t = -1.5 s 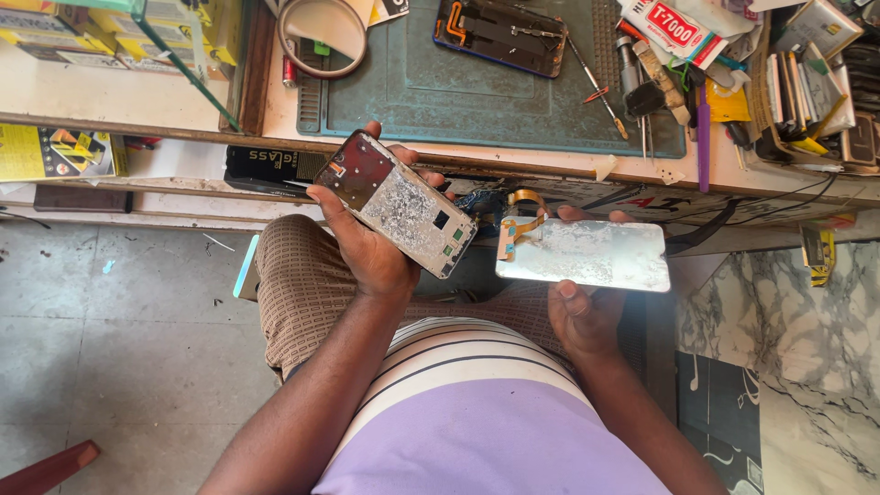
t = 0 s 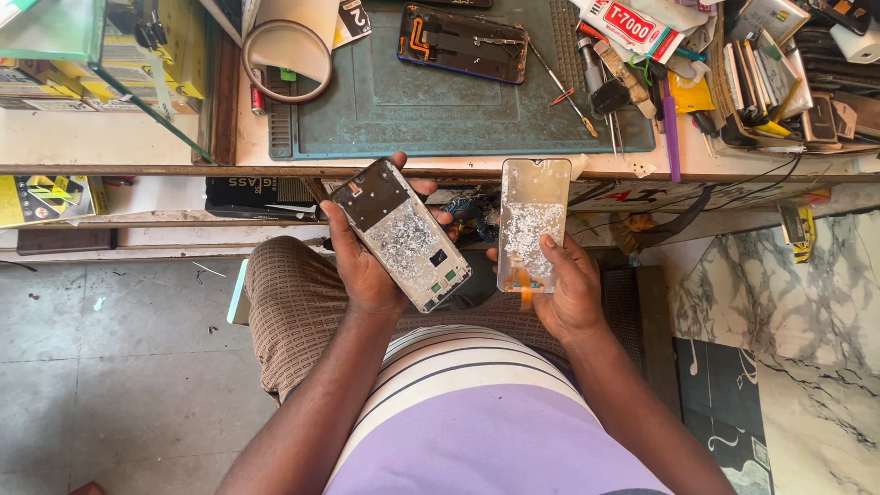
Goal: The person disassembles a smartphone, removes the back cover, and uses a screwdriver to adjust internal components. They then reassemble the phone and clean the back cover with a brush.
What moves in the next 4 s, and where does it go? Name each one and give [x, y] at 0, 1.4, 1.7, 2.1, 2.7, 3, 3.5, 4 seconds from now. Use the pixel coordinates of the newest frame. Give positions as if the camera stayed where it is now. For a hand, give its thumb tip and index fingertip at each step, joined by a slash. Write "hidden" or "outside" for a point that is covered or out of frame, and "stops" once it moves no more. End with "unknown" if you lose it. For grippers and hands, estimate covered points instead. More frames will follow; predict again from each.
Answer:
phone display panel with orange flex cable: [533, 226] outside [871, 117] stops
red and white T-7000 glue tube: [627, 23] [627, 23] [627, 23] [627, 23] [627, 23] [593, 20] [589, 27] [589, 27]
off-white rag: [674, 12] [674, 12] [674, 12] [674, 12] [657, 12] [648, 12] [632, 12] [635, 25]
left hand: [319, 205]/[396, 156] [319, 201]/[402, 159] [323, 199]/[403, 157] [327, 203]/[408, 162] [309, 210]/[389, 166] [305, 209]/[384, 164] [296, 210]/[379, 160] [307, 203]/[387, 156]
right hand: [547, 238]/[519, 219] [853, 134]/[860, 125] [873, 145]/outside [698, 82]/[695, 74] [621, 31]/outside [601, 7]/outside outside unknown

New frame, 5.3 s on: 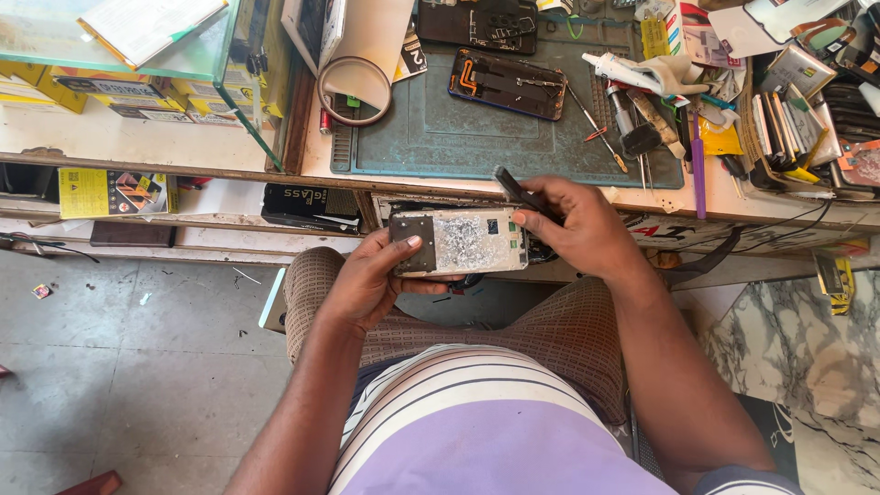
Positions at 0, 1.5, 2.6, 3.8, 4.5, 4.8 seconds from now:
phone chassis with silver plate: [459, 242] [461, 265] [476, 266] [470, 262] [478, 262] [479, 259]
small black brush: [525, 197] [494, 300] hidden hidden hidden hidden
left hand: [413, 235]/[435, 233] [429, 272]/[440, 266] [451, 277]/[460, 270] [451, 275]/[460, 264] stops
right hand: [520, 214]/[518, 193] [503, 310]/[494, 284] [519, 290]/[487, 264] [507, 275]/[474, 261] [522, 267]/[495, 258] [513, 273]/[489, 261]

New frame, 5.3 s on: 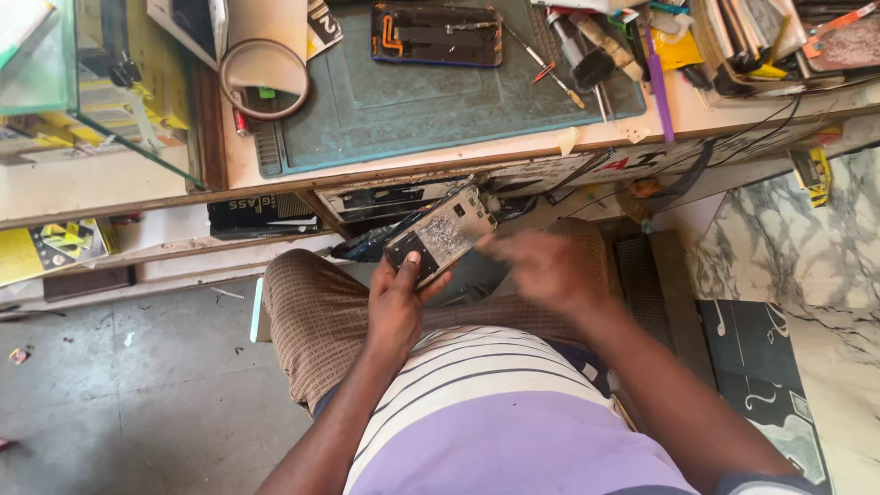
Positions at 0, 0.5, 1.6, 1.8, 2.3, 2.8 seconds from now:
small black brush: [498, 253] [490, 256] [495, 248] [465, 271] [463, 275] [490, 250]
right hand: [508, 258]/[475, 245] [511, 263]/[480, 251] [498, 263]/[472, 263] [505, 264]/[475, 266] [497, 267]/[464, 276] [510, 255]/[484, 256]

